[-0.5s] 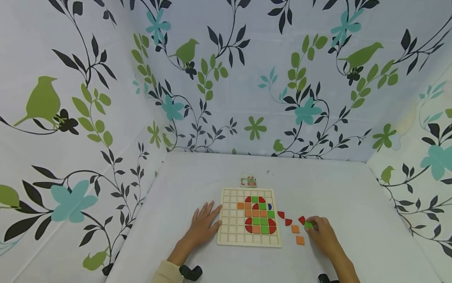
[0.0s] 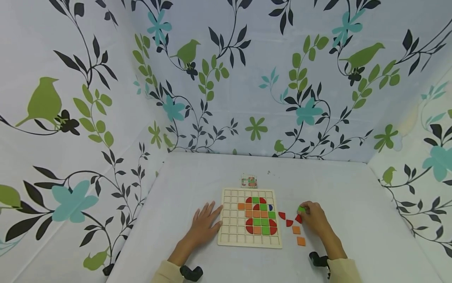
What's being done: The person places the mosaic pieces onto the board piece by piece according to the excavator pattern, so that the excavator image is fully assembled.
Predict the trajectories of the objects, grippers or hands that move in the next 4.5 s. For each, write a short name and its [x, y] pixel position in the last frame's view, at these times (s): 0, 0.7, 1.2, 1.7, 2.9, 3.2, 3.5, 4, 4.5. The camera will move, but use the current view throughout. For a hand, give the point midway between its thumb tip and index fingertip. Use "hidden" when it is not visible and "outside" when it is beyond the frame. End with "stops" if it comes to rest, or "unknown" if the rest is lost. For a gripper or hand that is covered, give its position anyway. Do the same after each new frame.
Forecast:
green square mosaic piece: [302, 210] [247, 202] [234, 205] stops
red quarter-circle mosaic piece: [299, 219] [299, 219] [299, 219] [299, 219] hidden hidden [295, 213] [295, 211] [286, 201]
right hand: [295, 210] [241, 202] [228, 206] [228, 208] [276, 201] unknown

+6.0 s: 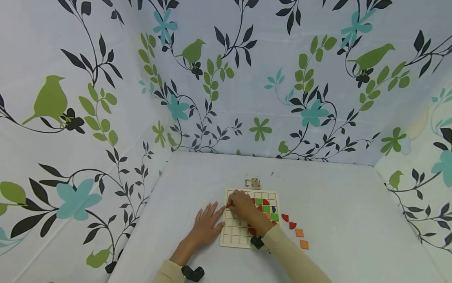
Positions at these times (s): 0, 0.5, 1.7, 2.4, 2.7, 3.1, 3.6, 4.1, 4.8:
orange square mosaic piece: [304, 244] [304, 244] [304, 244] [299, 239] [294, 236] [294, 234] [289, 213] [248, 206] [228, 215]
right hand: [226, 206] [225, 208] [274, 215] [293, 238] [287, 235] [289, 233] [283, 213] [243, 206] [223, 214]

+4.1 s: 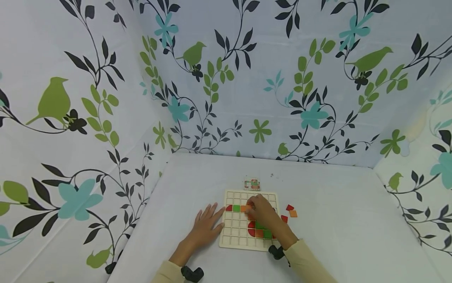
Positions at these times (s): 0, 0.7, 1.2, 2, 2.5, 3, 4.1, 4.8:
orange square mosaic piece: [248, 208] [228, 216] stops
orange square mosaic piece: [293, 213] [293, 213] [293, 213] [293, 213] [295, 212] [295, 212] [288, 214] [227, 221]
right hand: [243, 207] [222, 215] [223, 215] [225, 214] [273, 203] [293, 213] [282, 212] [223, 221]

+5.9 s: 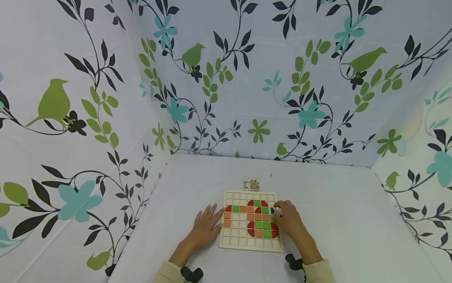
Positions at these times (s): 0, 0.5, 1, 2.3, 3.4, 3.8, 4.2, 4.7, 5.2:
red quarter-circle mosaic piece: hidden [284, 218] [285, 221] [227, 229] stops
red quarter-circle mosaic piece: [288, 206] [288, 206] [288, 206] [288, 206] [289, 205] [289, 208] [288, 216] [246, 223] [235, 230]
right hand: [268, 211] [280, 219] [279, 222] [223, 231] [282, 205] [282, 209] [280, 216] [241, 223] [229, 233]

